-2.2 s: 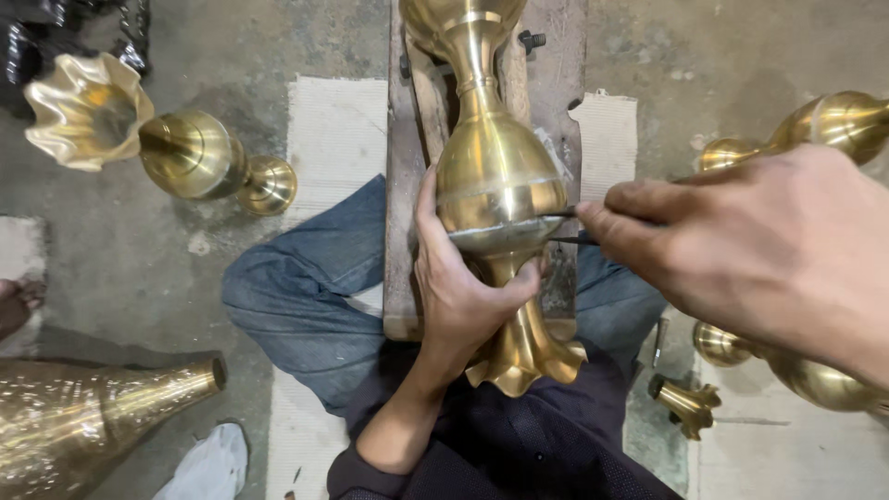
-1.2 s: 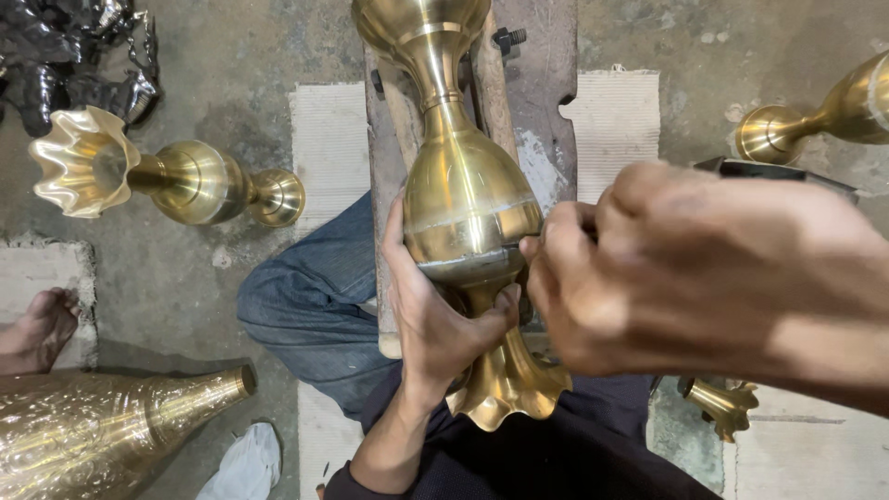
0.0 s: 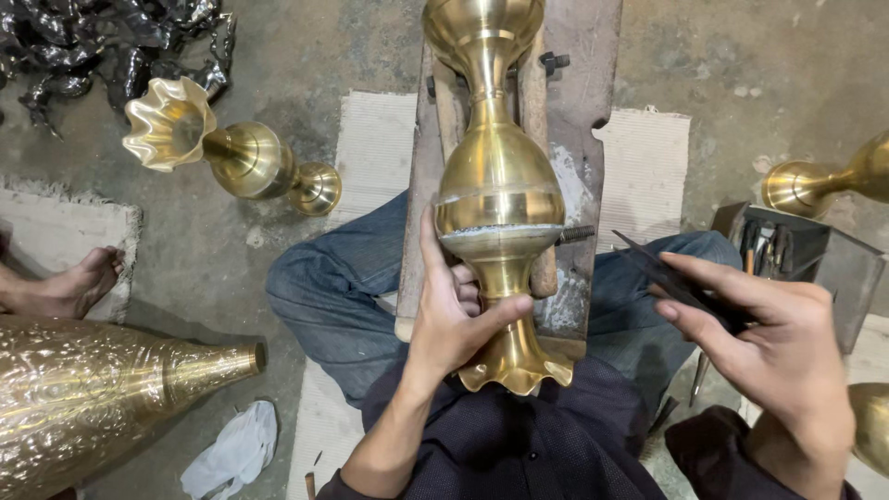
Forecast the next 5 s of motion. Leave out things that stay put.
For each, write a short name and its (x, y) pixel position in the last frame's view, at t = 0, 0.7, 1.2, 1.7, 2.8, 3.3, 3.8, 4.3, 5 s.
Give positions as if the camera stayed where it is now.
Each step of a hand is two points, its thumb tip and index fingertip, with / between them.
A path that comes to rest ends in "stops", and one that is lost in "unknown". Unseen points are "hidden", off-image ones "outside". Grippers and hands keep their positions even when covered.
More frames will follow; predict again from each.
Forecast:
black metal divider compass: (681, 283) (644, 259) (622, 277) (613, 291) (605, 288) (596, 279) (589, 259) (587, 262) (613, 242)
left hand: (522, 305)/(426, 213) (527, 299)/(423, 202) (546, 253)/(452, 167) (543, 256)/(469, 170) (542, 254)/(469, 175) (542, 253)/(469, 173) (540, 251)/(473, 175) (536, 251)/(472, 179) (555, 216)/(474, 156)
right hand: (672, 303)/(672, 255) (627, 289)/(665, 234) (607, 291)/(628, 250) (601, 302)/(618, 266) (598, 299)/(613, 269) (598, 302)/(607, 269) (602, 291)/(599, 249) (600, 290)/(597, 253) (625, 285)/(624, 225)

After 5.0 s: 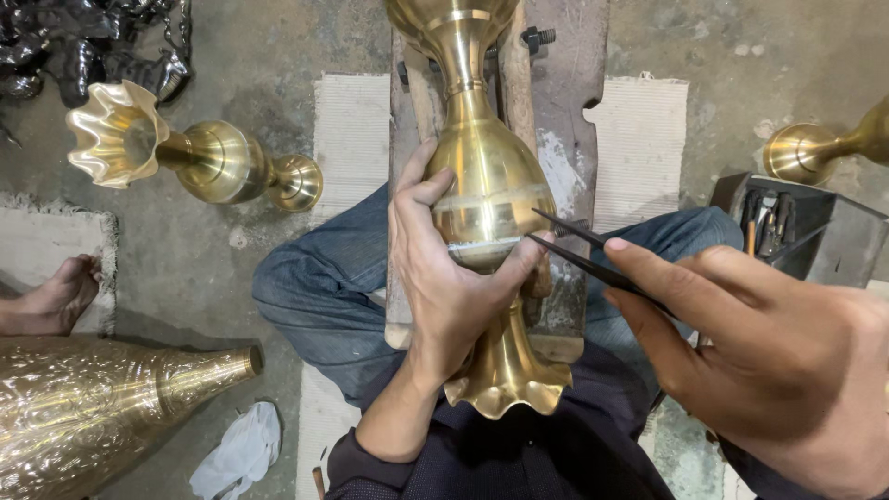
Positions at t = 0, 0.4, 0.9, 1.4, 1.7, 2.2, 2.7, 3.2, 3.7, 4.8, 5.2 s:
brass vase with fluted rim: (486, 181) (487, 174) (485, 176) (464, 187) (449, 196) (449, 197) (453, 195) (452, 196) (451, 196) (481, 184) (501, 178)
black metal divider compass: (608, 264) (597, 253) (592, 252) (526, 253) (501, 259) (488, 261) (495, 285) (498, 263) (497, 256) (564, 254) hidden
left hand: (543, 233)/(447, 173) (539, 228)/(448, 171) (538, 234)/(450, 174) (528, 269)/(415, 167) (509, 276)/(398, 176) (501, 272)/(398, 175) (505, 269)/(405, 178) (503, 269)/(402, 178) (500, 267)/(402, 178) (524, 266)/(432, 165) (541, 261)/(452, 157)
right hand: (623, 311)/(620, 245) (618, 299)/(613, 236) (610, 291)/(609, 237) (623, 338)/(570, 255) (594, 344)/(540, 257) (570, 358)/(522, 264) (523, 361)/(470, 309) (577, 344)/(532, 259) (561, 324)/(539, 254) (619, 260)/(574, 228) (652, 235)/(578, 221)

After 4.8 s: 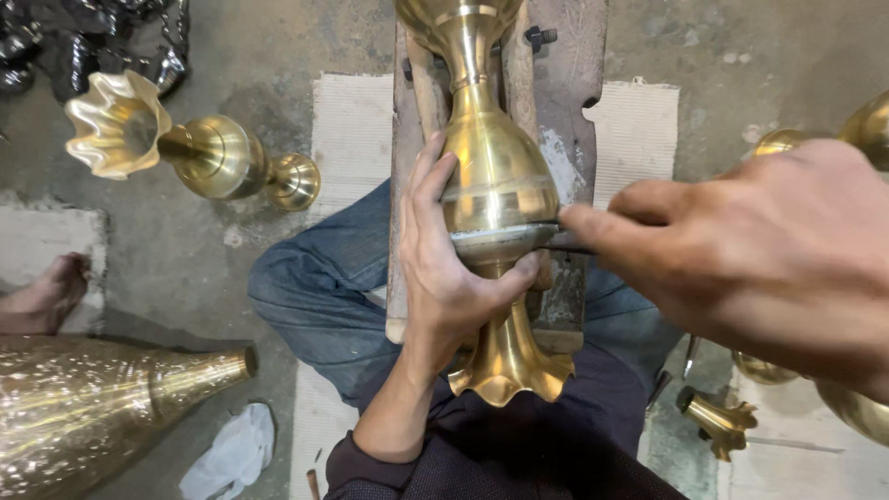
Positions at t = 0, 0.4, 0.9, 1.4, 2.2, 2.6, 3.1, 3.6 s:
brass vase with fluted rim: (493, 172) (512, 166) (517, 162) (520, 168) (502, 179) (502, 178) (498, 176) (493, 174)
black metal divider compass: (572, 240) hidden hidden hidden (722, 256) (722, 295) (686, 284) (662, 277)
left hand: (532, 254)/(446, 152) (549, 248)/(466, 144) (549, 245)/(473, 141) (557, 234)/(475, 149) (544, 318)/(421, 214) (528, 308)/(462, 206) (514, 302)/(468, 205) (524, 285)/(405, 192)
right hand: (627, 245)/(582, 216) (658, 220)/(587, 209) (637, 225)/(611, 206) (648, 227)/(704, 226) (706, 291)/(705, 222) (712, 319)/(725, 269) (697, 296)/(681, 269) (656, 299)/(670, 243)

